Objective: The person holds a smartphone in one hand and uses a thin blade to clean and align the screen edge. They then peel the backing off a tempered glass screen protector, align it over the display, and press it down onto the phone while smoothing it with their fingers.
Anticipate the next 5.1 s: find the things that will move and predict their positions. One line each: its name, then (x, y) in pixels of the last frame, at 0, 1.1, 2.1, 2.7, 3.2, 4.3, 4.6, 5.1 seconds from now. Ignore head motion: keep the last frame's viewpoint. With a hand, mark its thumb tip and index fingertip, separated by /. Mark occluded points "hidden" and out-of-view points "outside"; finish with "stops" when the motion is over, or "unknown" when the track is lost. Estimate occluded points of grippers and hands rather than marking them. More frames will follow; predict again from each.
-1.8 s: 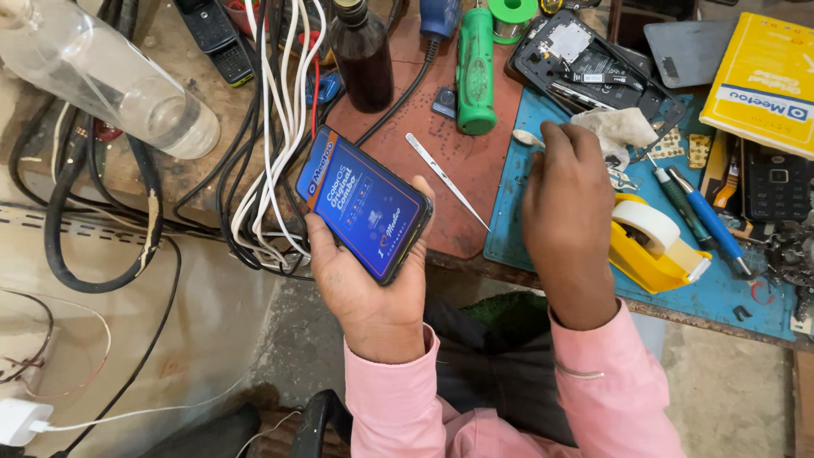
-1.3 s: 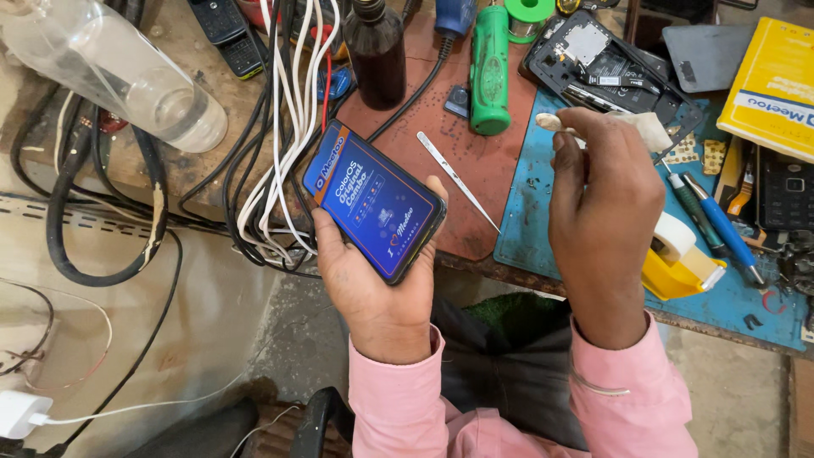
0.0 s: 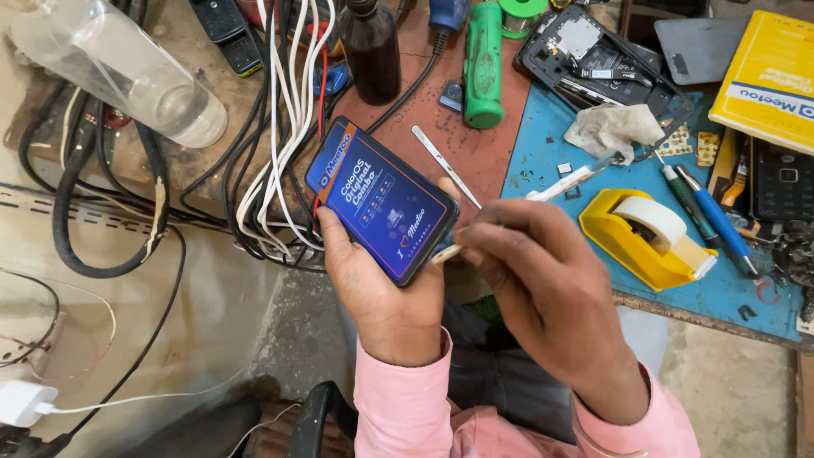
smartphone with printed Meetoo screen film: (382, 201) (388, 195) (389, 206) (383, 209) (385, 200) (418, 173) (421, 179) (408, 186)
white and blue toothbrush: (532, 202) (516, 217) (745, 162) (715, 186) (718, 194) stops
left hand: (317, 207)/(360, 165) (324, 201)/(367, 153) (337, 207)/(371, 168) (330, 209)/(355, 171) (319, 211)/(349, 160) (358, 178)/(423, 149) (363, 183)/(431, 159) (348, 193)/(403, 162)
right hand: (470, 268)/(461, 244) (465, 274)/(461, 247) (708, 178)/(718, 163) (734, 176)/(757, 158) (642, 213)/(655, 213) (475, 278)/(502, 210) (473, 267)/(503, 210) (449, 301)/(486, 209)

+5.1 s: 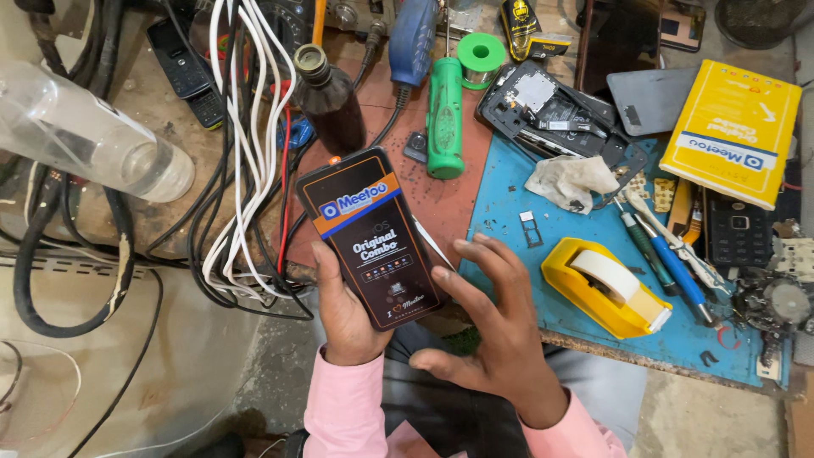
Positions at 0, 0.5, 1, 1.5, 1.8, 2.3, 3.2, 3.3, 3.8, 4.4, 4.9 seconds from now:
smartphone with printed Meetoo screen film: (373, 238) (309, 246) (316, 256) (378, 224) stops
left hand: (311, 249)/(368, 214) (246, 267)/(293, 215) (254, 264)/(298, 219) (317, 229)/(368, 196) (323, 225)/(386, 199) (319, 227)/(379, 202) (313, 229)/(369, 198) (313, 228)/(368, 198) (315, 228)/(371, 203) (316, 226)/(374, 201) (317, 224)/(378, 199)
right hand: (410, 362)/(444, 268) (420, 376)/(462, 257) (420, 363)/(457, 263) (427, 362)/(461, 259) (416, 368)/(433, 280) (416, 346)/(459, 243) (416, 345)/(456, 247) (417, 345)/(457, 247) (420, 343)/(457, 247) stops

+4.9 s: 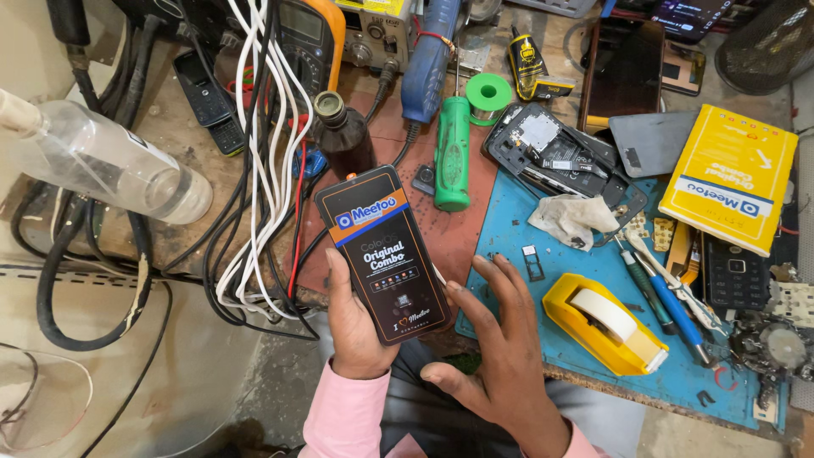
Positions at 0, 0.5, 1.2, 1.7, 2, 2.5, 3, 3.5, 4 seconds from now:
left hand: (326, 255)/(384, 232) (326, 256)/(384, 234) (323, 258)/(382, 232) (319, 261)/(365, 230) (318, 262)/(364, 228) (319, 263)/(368, 231) (320, 266)/(375, 239) stops

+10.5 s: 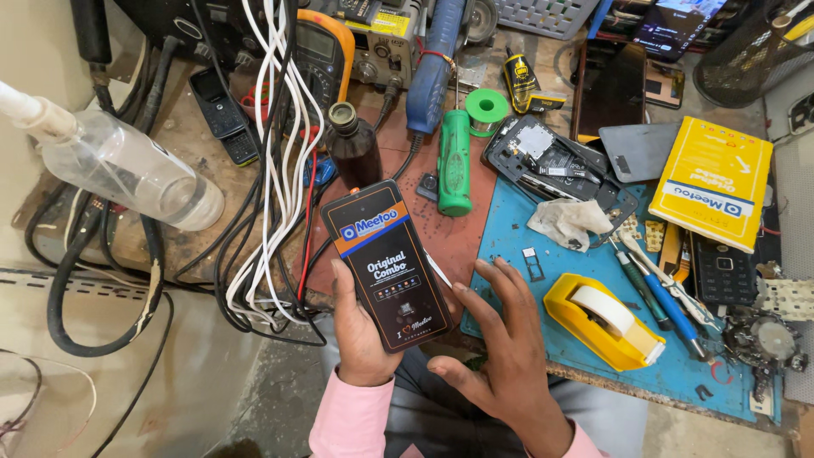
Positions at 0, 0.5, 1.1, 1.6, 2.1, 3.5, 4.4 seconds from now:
left hand: (331, 265)/(383, 239) (335, 272)/(390, 244) (335, 272)/(400, 247) (338, 270)/(401, 250) (338, 269)/(399, 244) stops
right hand: (428, 363)/(463, 286) (428, 364)/(463, 285) (426, 380)/(463, 288) (426, 380)/(460, 288) (427, 383)/(463, 293) (428, 393)/(460, 304) (423, 398)/(449, 310)

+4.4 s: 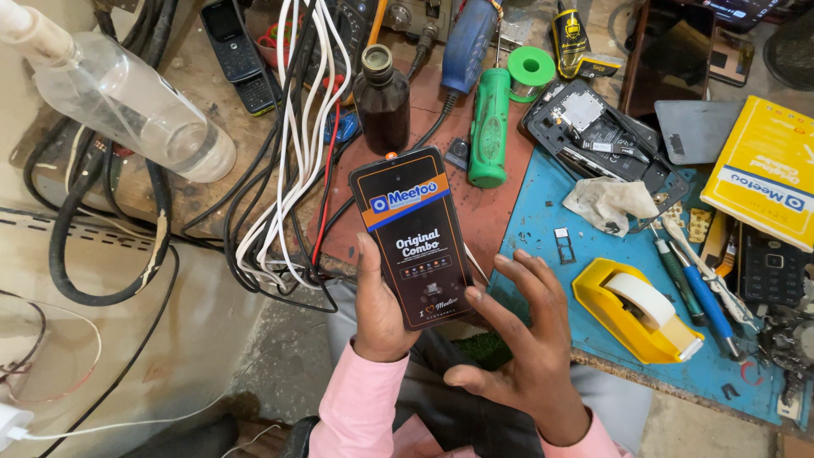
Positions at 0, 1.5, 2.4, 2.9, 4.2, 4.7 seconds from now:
left hand: (354, 238)/(421, 214) (362, 238)/(437, 223) (360, 237)/(440, 222) (359, 238)/(440, 221) (361, 236)/(429, 213) (360, 236)/(437, 221)
right hand: (441, 376)/(474, 288) (431, 364)/(489, 267) (439, 399)/(464, 309) (430, 399)/(448, 317) (418, 370)/(461, 261) (427, 368)/(475, 263)

